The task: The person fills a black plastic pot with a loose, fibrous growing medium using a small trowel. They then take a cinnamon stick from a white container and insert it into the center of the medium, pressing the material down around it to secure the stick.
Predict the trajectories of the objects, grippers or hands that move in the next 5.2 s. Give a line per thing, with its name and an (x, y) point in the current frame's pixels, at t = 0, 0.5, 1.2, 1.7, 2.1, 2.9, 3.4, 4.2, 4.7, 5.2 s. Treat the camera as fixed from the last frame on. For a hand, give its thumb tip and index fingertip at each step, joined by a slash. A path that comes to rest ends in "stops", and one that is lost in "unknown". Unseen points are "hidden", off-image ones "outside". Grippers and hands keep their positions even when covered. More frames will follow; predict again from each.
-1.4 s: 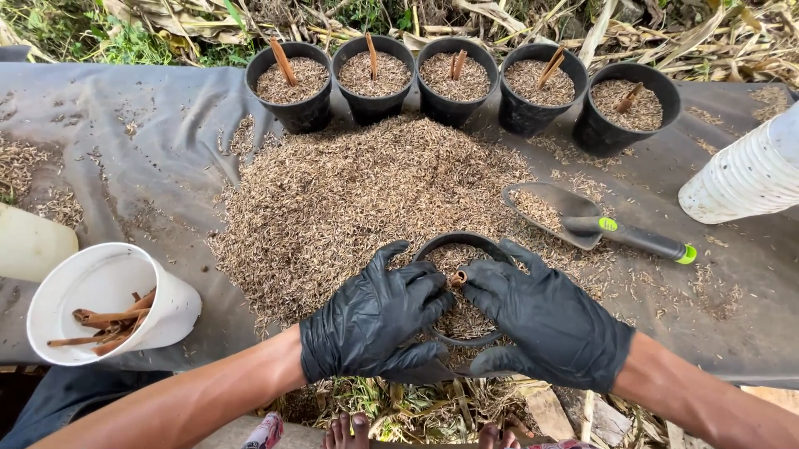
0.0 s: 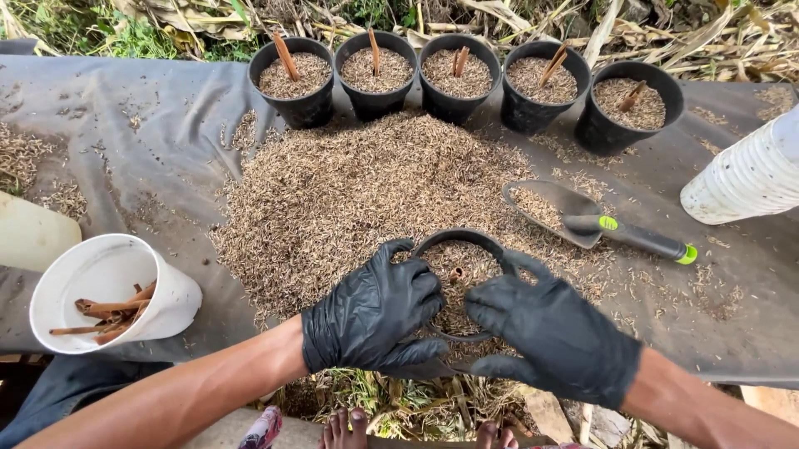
left hand: (399, 271)/(439, 278) (443, 350)/(444, 302) (429, 350)/(438, 298) (441, 322)/(432, 301) (439, 302)/(435, 279) (444, 323)/(464, 263) (443, 311)/(443, 241) (433, 329)/(449, 264) (433, 342)/(438, 294) (440, 352)/(449, 308)
right hand: (465, 375)/(468, 305) (468, 372)/(467, 321) (453, 224)/(450, 208) (498, 209)/(483, 199) (498, 261)/(480, 266) (501, 256)/(472, 264) (449, 239)/(424, 245) (487, 349)/(474, 277) (484, 358)/(464, 298) (488, 362)/(481, 309)

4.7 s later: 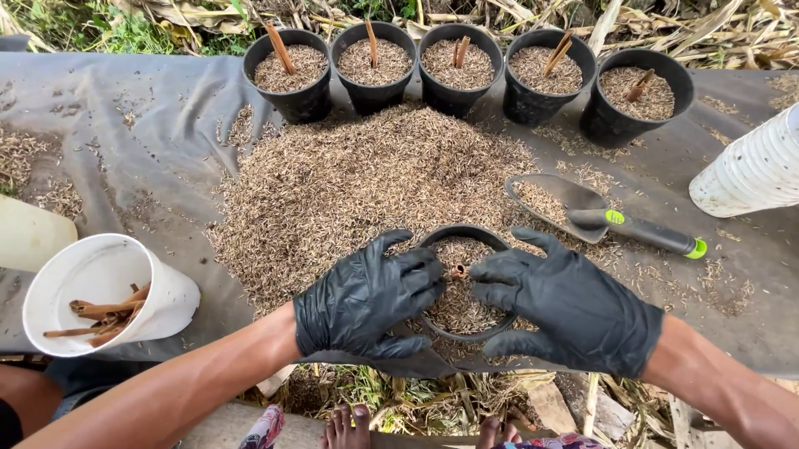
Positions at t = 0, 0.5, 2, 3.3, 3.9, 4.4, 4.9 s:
black plastic pot with growing medium and cinnamon stick: (463, 283) (463, 283) (466, 284) (197, 103) (204, 108) (205, 108) (211, 103)
left hand: (432, 340)/(437, 290) (440, 350)/(449, 305) (430, 318)/(424, 291) (211, 121)/(195, 126) (227, 129)/(216, 140) (217, 139)/(213, 138) (235, 125)/(220, 130)
right hand: (484, 356)/(464, 295) (488, 360)/(481, 306) (539, 243)/(532, 241) (533, 286)/(522, 267) (536, 296)/(522, 269) (531, 297)/(519, 279) (552, 299)/(545, 289)

